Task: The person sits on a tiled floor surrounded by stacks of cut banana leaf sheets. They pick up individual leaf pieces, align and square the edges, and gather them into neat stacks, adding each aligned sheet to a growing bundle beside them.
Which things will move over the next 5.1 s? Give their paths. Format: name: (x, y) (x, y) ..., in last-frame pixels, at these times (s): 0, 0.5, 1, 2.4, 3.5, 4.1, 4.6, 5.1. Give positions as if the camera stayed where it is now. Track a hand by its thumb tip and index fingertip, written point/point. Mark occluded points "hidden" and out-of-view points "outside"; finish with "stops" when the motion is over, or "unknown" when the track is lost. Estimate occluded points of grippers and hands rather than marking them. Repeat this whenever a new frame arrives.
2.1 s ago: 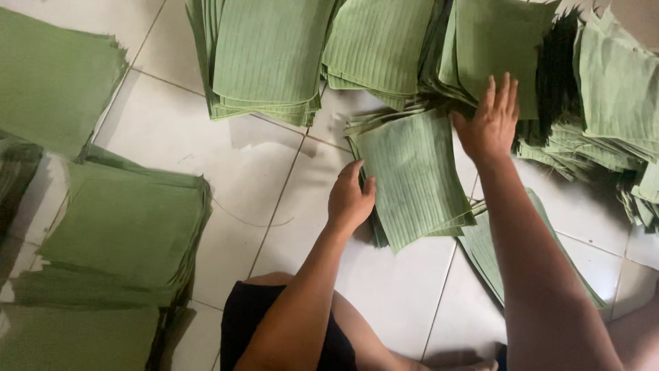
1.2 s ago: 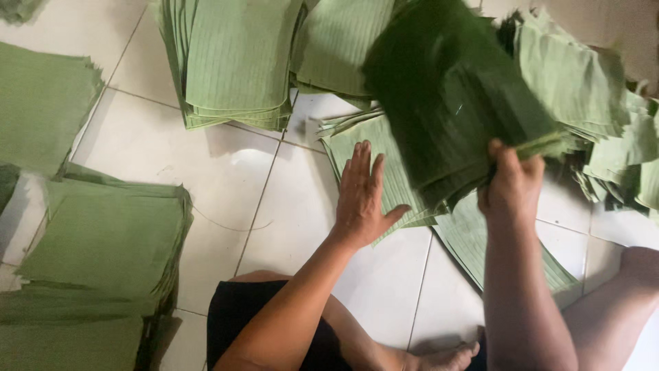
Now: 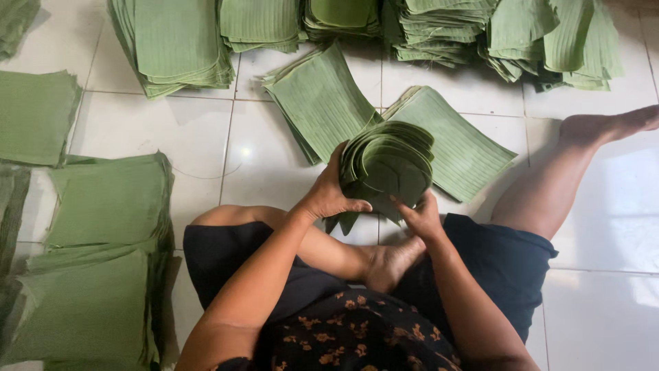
bundle of banana leaf sheets: (386, 170) (368, 168) (393, 154) (376, 159) (233, 111) (226, 114) (231, 121) (254, 124)
bright green banana leaf sheets: hidden hidden hidden hidden (444, 80) (322, 99) (321, 95) (291, 91)
left hand: (369, 207)/(346, 140) (351, 174)/(317, 140) (351, 170)/(349, 152) (352, 170)/(343, 134) (199, 124)/(190, 117) (198, 137)/(184, 125) (202, 140)/(189, 127) (225, 138)/(218, 129)
right hand: (394, 197)/(399, 185) (404, 188)/(412, 171) (406, 172)/(407, 160) (391, 115)/(390, 105) (508, 141)/(502, 138) (363, 145)/(362, 145) (358, 148)/(356, 153) (366, 140)/(365, 135)

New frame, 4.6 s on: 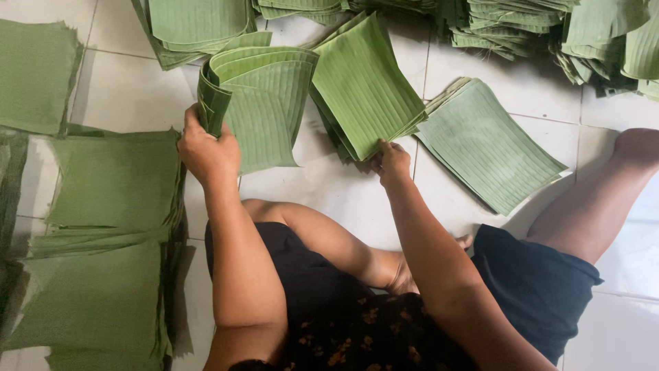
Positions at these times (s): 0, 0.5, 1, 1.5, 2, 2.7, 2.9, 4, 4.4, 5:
bundle of banana leaf sheets: (255, 103) (281, 106) (273, 99) (277, 93) (275, 104) (267, 94) (273, 91) (270, 100) (290, 105) (274, 110)
bright green banana leaf sheets: (366, 88) (347, 93) (347, 93) (347, 93) (347, 93) hidden hidden hidden hidden hidden
green banana leaf sheets with pale patch: hidden hidden hidden hidden (352, 22) (368, 87) (356, 79) stops
glossy ribbed banana leaf sheets: hidden hidden hidden hidden hidden hidden hidden hidden (221, 62) (319, 75)
left hand: (219, 120)/(206, 104) (244, 118)/(236, 106) (256, 120)/(249, 103) (268, 116)/(252, 94) (249, 106)/(239, 96) (239, 109)/(228, 103) (245, 109)/(235, 105) (259, 124)/(249, 97) (260, 116)/(245, 97) (241, 109)/(238, 104)
right hand: (382, 136)/(379, 140) (397, 132)/(395, 125) (290, 105)/(288, 74) (292, 81)/(298, 74) outside (403, 133)/(399, 134) (420, 113)/(422, 103) (259, 71)/(242, 60) (252, 34)/(251, 28) unknown

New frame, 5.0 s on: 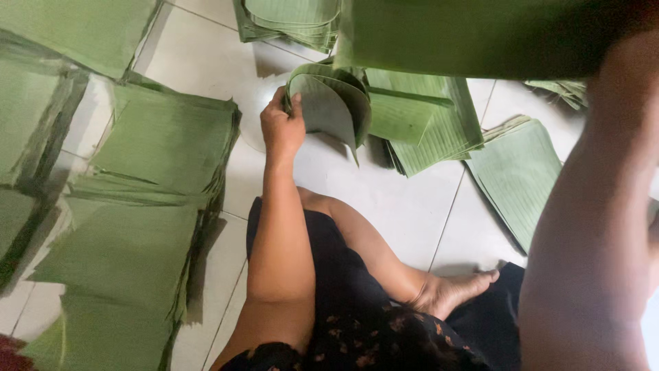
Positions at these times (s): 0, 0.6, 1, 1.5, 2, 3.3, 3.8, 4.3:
bundle of banana leaf sheets: (327, 103) (315, 99) (316, 98) (265, 75) (281, 68) (483, 213) (462, 206) (461, 204)
glossy ribbed banana leaf sheets: (392, 82) (424, 97) stops
single loose banana leaf piece: (399, 117) (399, 117) (399, 117) (351, 85) (453, 170) hidden hidden hidden
left hand: (297, 95)/(294, 90) (283, 98)/(280, 98) (283, 100)/(280, 96) (220, 122)/(198, 94) (239, 113)/(229, 100) (426, 198)/(433, 173) (427, 194)/(432, 184) (422, 194)/(432, 176)

